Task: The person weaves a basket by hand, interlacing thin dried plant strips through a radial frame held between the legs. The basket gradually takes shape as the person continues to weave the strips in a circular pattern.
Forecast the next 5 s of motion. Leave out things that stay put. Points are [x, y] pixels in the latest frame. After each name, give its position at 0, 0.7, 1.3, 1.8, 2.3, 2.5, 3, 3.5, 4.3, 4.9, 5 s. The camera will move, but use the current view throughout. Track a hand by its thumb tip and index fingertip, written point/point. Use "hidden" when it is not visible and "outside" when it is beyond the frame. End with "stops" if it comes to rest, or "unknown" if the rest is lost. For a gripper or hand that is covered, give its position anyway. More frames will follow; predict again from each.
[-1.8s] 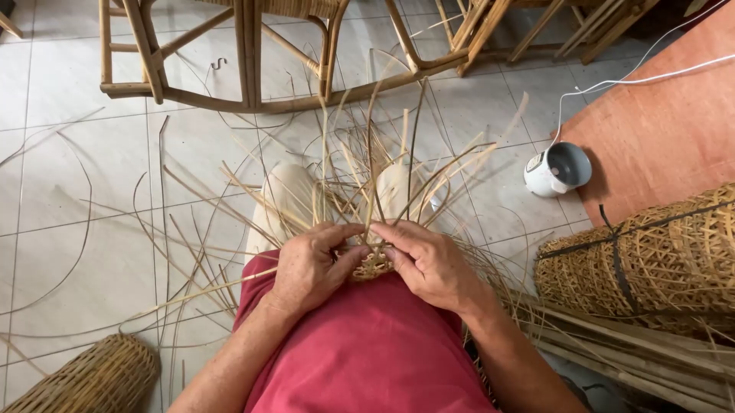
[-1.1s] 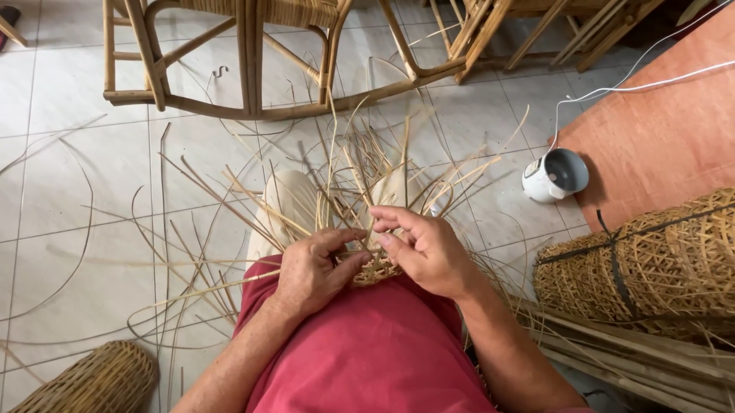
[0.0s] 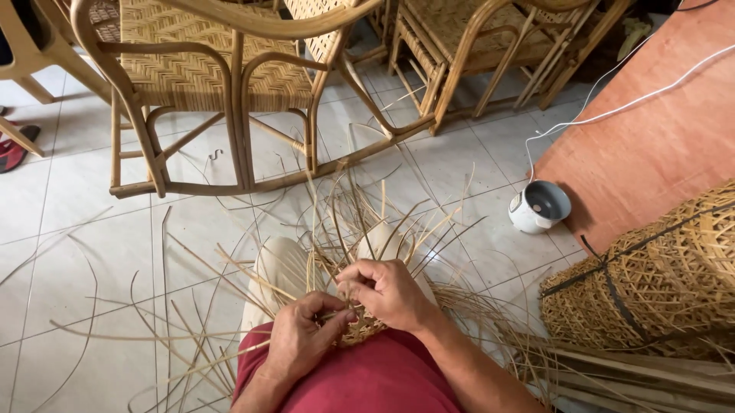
partly woven basket with loose radiating strips: [359, 324] [347, 331] [349, 325] [348, 321] [344, 325] [342, 324] [339, 327] [338, 326] [336, 327] [342, 329] [342, 331]
left hand: [354, 315]/[346, 312] [344, 322]/[341, 310] [345, 329]/[343, 307] [342, 329]/[343, 312] [344, 326]/[344, 311] [343, 327]/[337, 310] [342, 345]/[329, 306] [339, 346]/[330, 303] [310, 331]/[325, 311] [321, 319]/[311, 319] [318, 318]/[312, 319]
right hand: [342, 286]/[338, 285] [349, 326]/[338, 306] [350, 328]/[346, 282] [351, 327]/[333, 280] [342, 325]/[330, 301] [341, 324]/[329, 303] [335, 342]/[321, 314] [336, 342]/[328, 318] [346, 316]/[343, 316] stops

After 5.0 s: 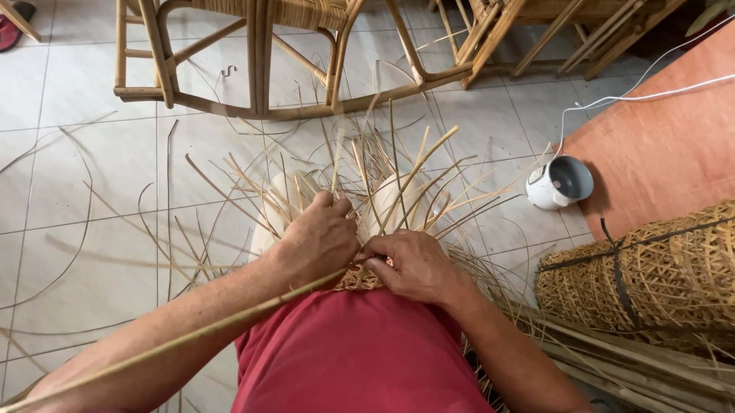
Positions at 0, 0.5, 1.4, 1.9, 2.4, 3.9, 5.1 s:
partly woven basket with loose radiating strips: [358, 273] [352, 265] [345, 268] [361, 257] [354, 259] [342, 269] [353, 265]
left hand: [335, 256]/[328, 256] [315, 249]/[322, 242] [303, 235]/[290, 214] [352, 271]/[342, 246] [350, 270]/[339, 235] [329, 261]/[343, 244] [352, 282]/[356, 241]
right hand: [368, 262]/[364, 262] [371, 260]/[364, 257] [375, 260]/[369, 264] [377, 247]/[372, 243] [365, 246]/[357, 243] [347, 247]/[350, 252] [358, 245]/[362, 251]

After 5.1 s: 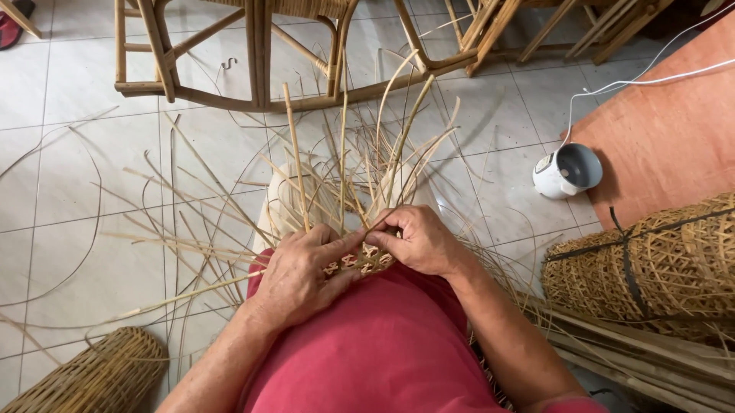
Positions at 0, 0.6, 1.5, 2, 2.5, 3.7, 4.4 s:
partly woven basket with loose radiating strips: [359, 257] [364, 256] [366, 262] [364, 261] [359, 257] [352, 263] [343, 261]
left hand: [359, 274]/[363, 233] [361, 276]/[363, 246] [361, 285]/[364, 254] [364, 279]/[364, 254] [363, 281]/[354, 241] [315, 276]/[328, 254] [327, 230]/[317, 231]
right hand: [364, 237]/[368, 243] [370, 218]/[384, 249] [373, 246]/[368, 252] [382, 265]/[363, 242] [369, 270]/[360, 245] [363, 253]/[355, 249] [360, 253]/[354, 253]

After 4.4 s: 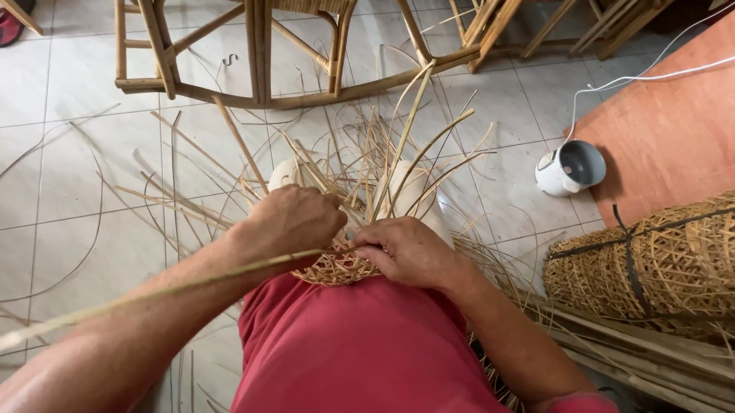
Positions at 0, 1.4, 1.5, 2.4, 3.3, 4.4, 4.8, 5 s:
partly woven basket with loose radiating strips: [340, 260] [349, 259] [347, 260] [354, 246] [361, 251] [350, 254] stops
left hand: [324, 229]/[314, 230] [253, 366]/[250, 361] [272, 388]/[251, 383] [324, 292]/[321, 266] [367, 266]/[349, 242] [369, 270]/[360, 245] [358, 264]/[362, 243] [360, 260]/[354, 247]
right hand: [357, 252]/[351, 252] [373, 252]/[364, 249] [373, 249]/[365, 248] [385, 231]/[368, 225] [373, 245]/[362, 230] [364, 251]/[367, 250] stops

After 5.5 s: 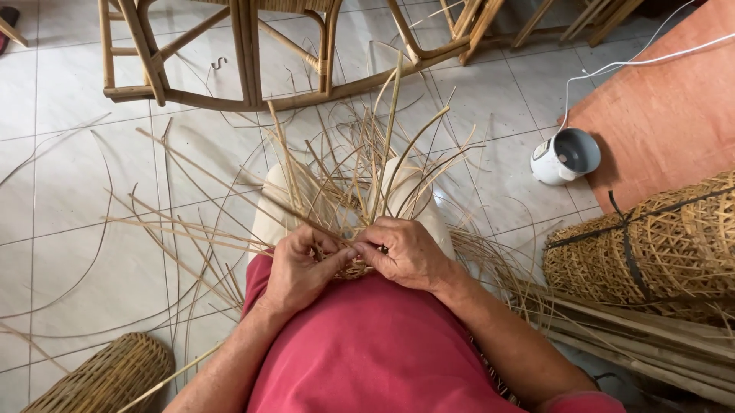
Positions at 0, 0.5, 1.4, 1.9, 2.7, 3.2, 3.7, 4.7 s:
partly woven basket with loose radiating strips: [351, 259] [351, 259] [355, 256] [355, 253] [355, 250] [354, 240] [361, 247] [359, 253]
left hand: [357, 257]/[336, 256] [336, 248]/[344, 235] [333, 252]/[343, 246] [335, 253]/[342, 242] [340, 250]/[352, 239] [322, 240]/[335, 230] [334, 247]/[348, 234] [340, 253]/[340, 245]
right hand: [354, 245]/[359, 249] [353, 245]/[361, 253] [361, 262]/[355, 245] [362, 258]/[353, 238] [365, 251]/[361, 234] [391, 243]/[397, 207] [382, 263]/[391, 233] [369, 265]/[370, 230]

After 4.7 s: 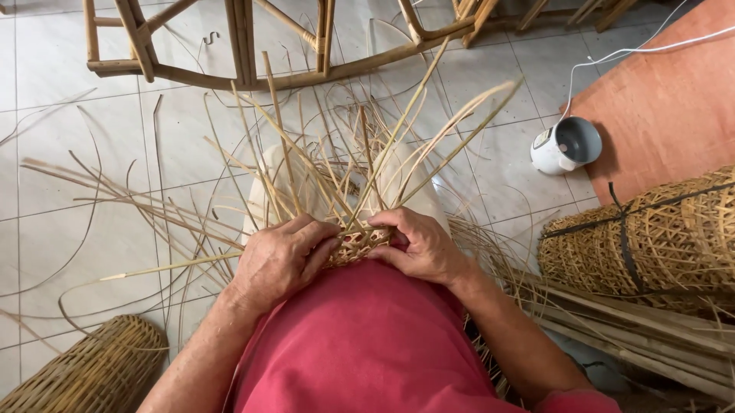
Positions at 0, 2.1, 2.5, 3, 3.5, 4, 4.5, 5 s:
partly woven basket with loose radiating strips: [356, 242] [325, 246] [333, 245] [327, 248] [329, 249] [342, 233] [339, 243] [335, 250]
left hand: [337, 241]/[337, 233] [310, 270]/[324, 255] [316, 259]/[325, 246] [319, 242]/[326, 234] [318, 247]/[318, 238] [319, 257]/[324, 236] [317, 233]/[335, 216] [323, 229]/[324, 219]
right hand: [367, 254]/[368, 218] [575, 308]/[541, 318] [363, 258]/[346, 226] [341, 250]/[328, 237] [338, 252]/[321, 228] [348, 210]/[344, 211] [351, 226]/[343, 230] [344, 234]/[344, 236]

